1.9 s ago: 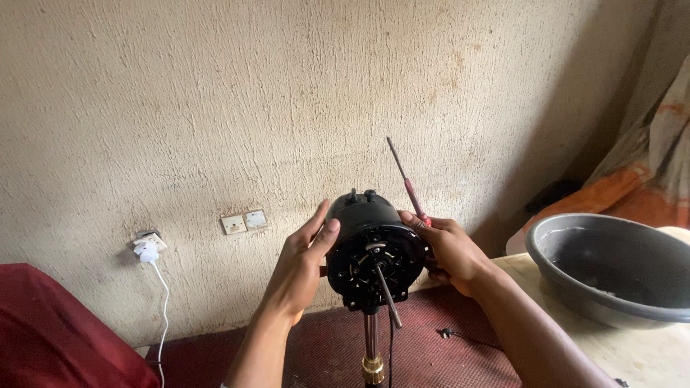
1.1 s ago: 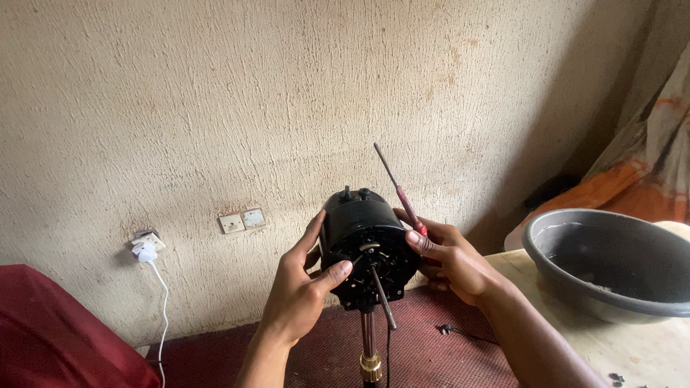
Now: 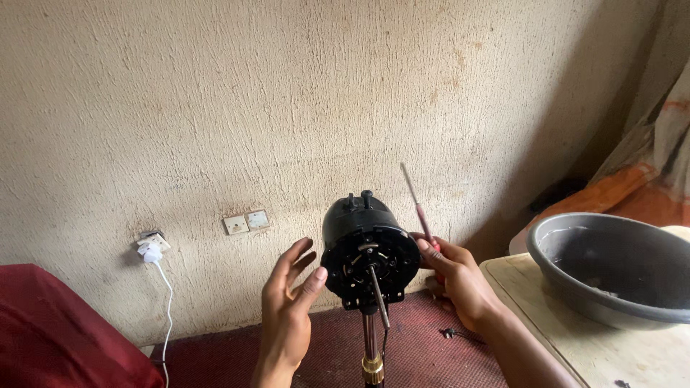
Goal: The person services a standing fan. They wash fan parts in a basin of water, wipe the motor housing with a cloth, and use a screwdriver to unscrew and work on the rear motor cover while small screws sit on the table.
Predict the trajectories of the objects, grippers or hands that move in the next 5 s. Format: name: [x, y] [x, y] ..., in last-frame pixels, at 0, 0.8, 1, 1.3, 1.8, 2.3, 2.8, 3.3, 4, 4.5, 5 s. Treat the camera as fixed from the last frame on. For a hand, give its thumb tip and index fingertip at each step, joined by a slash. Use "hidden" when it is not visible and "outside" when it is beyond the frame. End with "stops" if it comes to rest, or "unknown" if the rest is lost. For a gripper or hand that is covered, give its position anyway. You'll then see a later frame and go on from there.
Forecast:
red-handled screwdriver: [423, 220] [434, 218] [438, 224] [435, 238] [440, 253] [419, 298] [439, 329] [454, 384] outside outside outside
round black motor cover: [371, 264] [372, 279] [372, 288] [370, 323] stops
left hand: [320, 269]/[306, 242] [331, 273]/[328, 249] [325, 282]/[324, 254] [317, 299]/[318, 274] [320, 304]/[321, 290] [308, 319]/[298, 281] [337, 323]/[326, 272] [371, 373]/[385, 341] outside outside outside
right hand: [424, 237]/[411, 236] [427, 266]/[425, 248] [434, 278]/[430, 255] [436, 298]/[431, 273] [441, 318]/[438, 289] [426, 376]/[428, 331] outside/[455, 379] outside outside outside outside

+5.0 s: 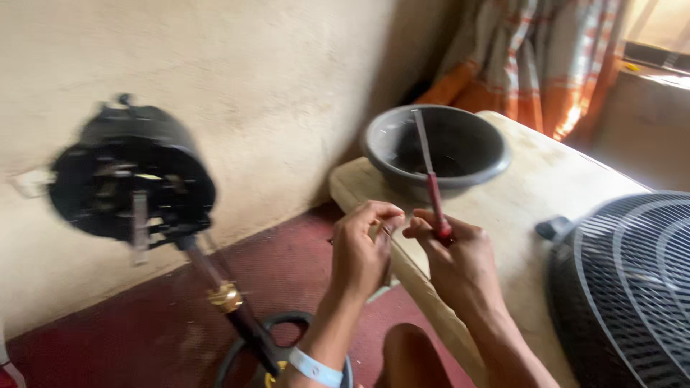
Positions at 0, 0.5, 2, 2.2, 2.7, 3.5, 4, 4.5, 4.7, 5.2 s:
red-handled screwdriver: [432, 185] [343, 144] [262, 148] [257, 148] [270, 138] [278, 126] [280, 122] [286, 143] [270, 156] [262, 153]
round black motor cover: [134, 192] [134, 192] [178, 179] [179, 178] [190, 179] [189, 181] [177, 182] [173, 182] stops
small metal screw: [387, 228] [278, 198] hidden hidden [225, 187] hidden hidden hidden hidden hidden
left hand: [397, 220]/[396, 214] [255, 213]/[261, 203] [169, 216]/[78, 122] [166, 215]/[89, 122] [60, 174]/[89, 140] [59, 147]/[105, 127] [115, 221]/[82, 114] [110, 217]/[89, 112] [107, 217]/[88, 112] [105, 208]/[91, 114]
right hand: [418, 221]/[412, 220] [298, 197]/[292, 214] [225, 195]/[234, 194] [218, 196]/[228, 199] [233, 184]/[236, 185] [238, 167]/[237, 172] [239, 164]/[239, 168] [237, 179]/[239, 183] [226, 193]/[229, 194] [220, 195]/[225, 192]

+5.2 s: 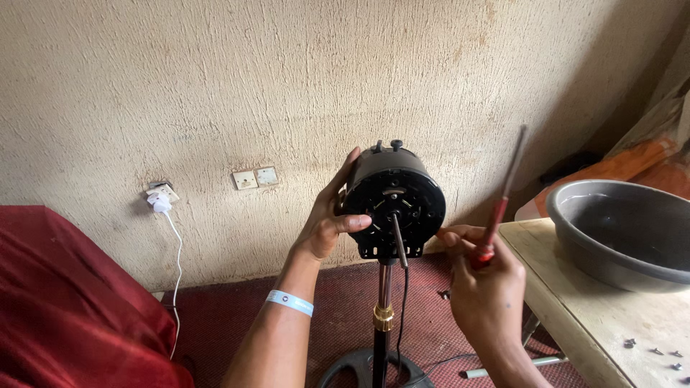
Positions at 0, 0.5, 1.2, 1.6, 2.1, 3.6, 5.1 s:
red-handled screwdriver: [499, 210] [519, 206] [336, 232] [339, 252] [333, 254] [346, 252] [375, 265]
left hand: [364, 226]/[357, 150] [362, 230]/[354, 152] [379, 228]/[356, 149] [372, 235]/[355, 150] [368, 236]/[353, 150] [376, 234]/[358, 151] [378, 244]/[358, 156]
right hand: [449, 238]/[447, 235] [437, 241]/[436, 234] [383, 219]/[374, 218] [385, 212]/[378, 216] [365, 217]/[371, 213] [389, 215]/[378, 213] [392, 214]/[381, 216]

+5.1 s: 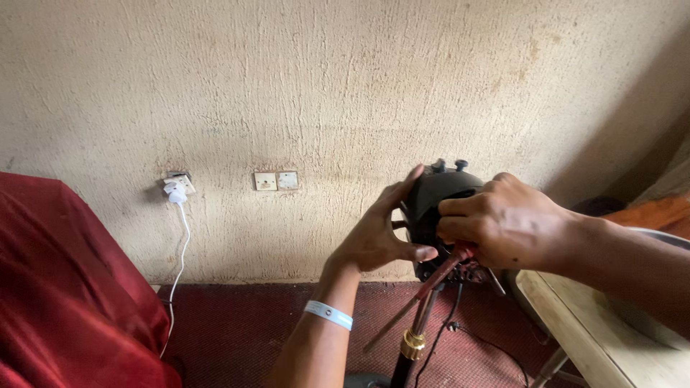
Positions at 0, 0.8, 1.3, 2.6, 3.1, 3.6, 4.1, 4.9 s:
red-handled screwdriver: [430, 282] [422, 277] [399, 261] [528, 182] [518, 228] [514, 223] [522, 234] [599, 275]
round black motor cover: [444, 237] [441, 234] [434, 236] [458, 238] [455, 237] [455, 239] [457, 239] [459, 246]
right hand: [453, 230]/[442, 230] [450, 241]/[437, 234] [441, 233]/[438, 232] [498, 232]/[507, 218] [472, 252]/[476, 253] [472, 251]/[472, 257] [473, 262]/[474, 259] [551, 313]/[540, 291]

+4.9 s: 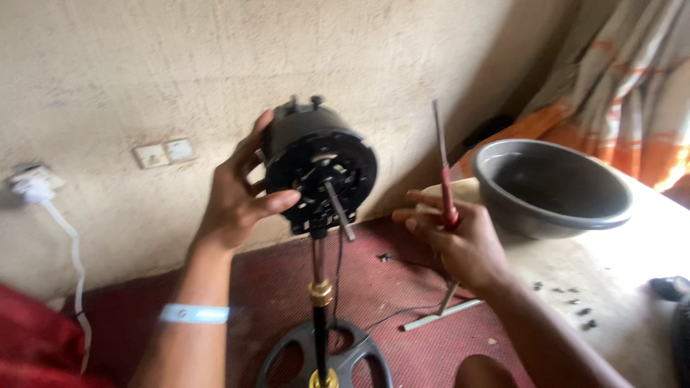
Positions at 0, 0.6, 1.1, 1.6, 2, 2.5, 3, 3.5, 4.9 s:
red-handled screwdriver: [446, 181] [532, 242] [506, 267] [511, 263] [542, 220] [467, 193] [423, 168] [423, 158] [429, 152]
round black motor cover: [322, 181] [299, 184] [306, 186] [314, 187] [324, 185] [329, 180] stops
left hand: [293, 197]/[269, 115] [294, 212]/[277, 127] [300, 221]/[286, 135] [286, 207]/[272, 122] [297, 204]/[277, 120] [299, 197]/[278, 119] stops
right hand: [413, 223]/[408, 206] [540, 274]/[538, 268] [552, 281]/[540, 288] [552, 279]/[537, 284] [534, 255]/[533, 247] [408, 246]/[404, 241] [373, 195]/[368, 185] [367, 189]/[364, 182] [375, 194]/[390, 174]

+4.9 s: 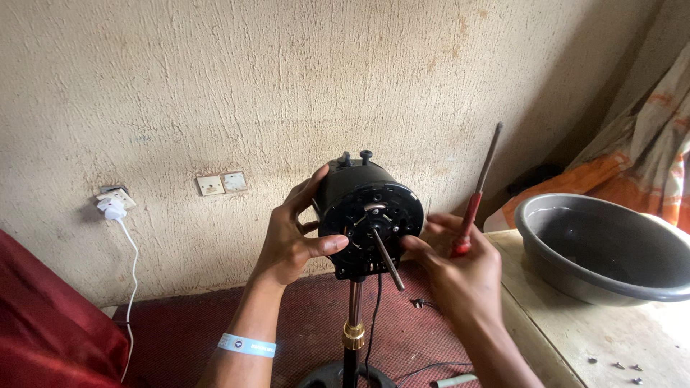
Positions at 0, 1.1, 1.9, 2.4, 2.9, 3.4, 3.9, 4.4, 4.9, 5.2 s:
red-handled screwdriver: [473, 206] [452, 297] [448, 290] [442, 286] [447, 288] [448, 283] [448, 285] [446, 289] [449, 283] [455, 280]
right hand: [415, 244]/[432, 225] [482, 360]/[481, 322] [480, 354]/[469, 312] [477, 333]/[490, 323] [485, 336]/[489, 323] [492, 327]/[502, 328] [489, 320]/[496, 329] [490, 339]/[498, 340] [487, 322]/[501, 334] [497, 324]/[508, 306]

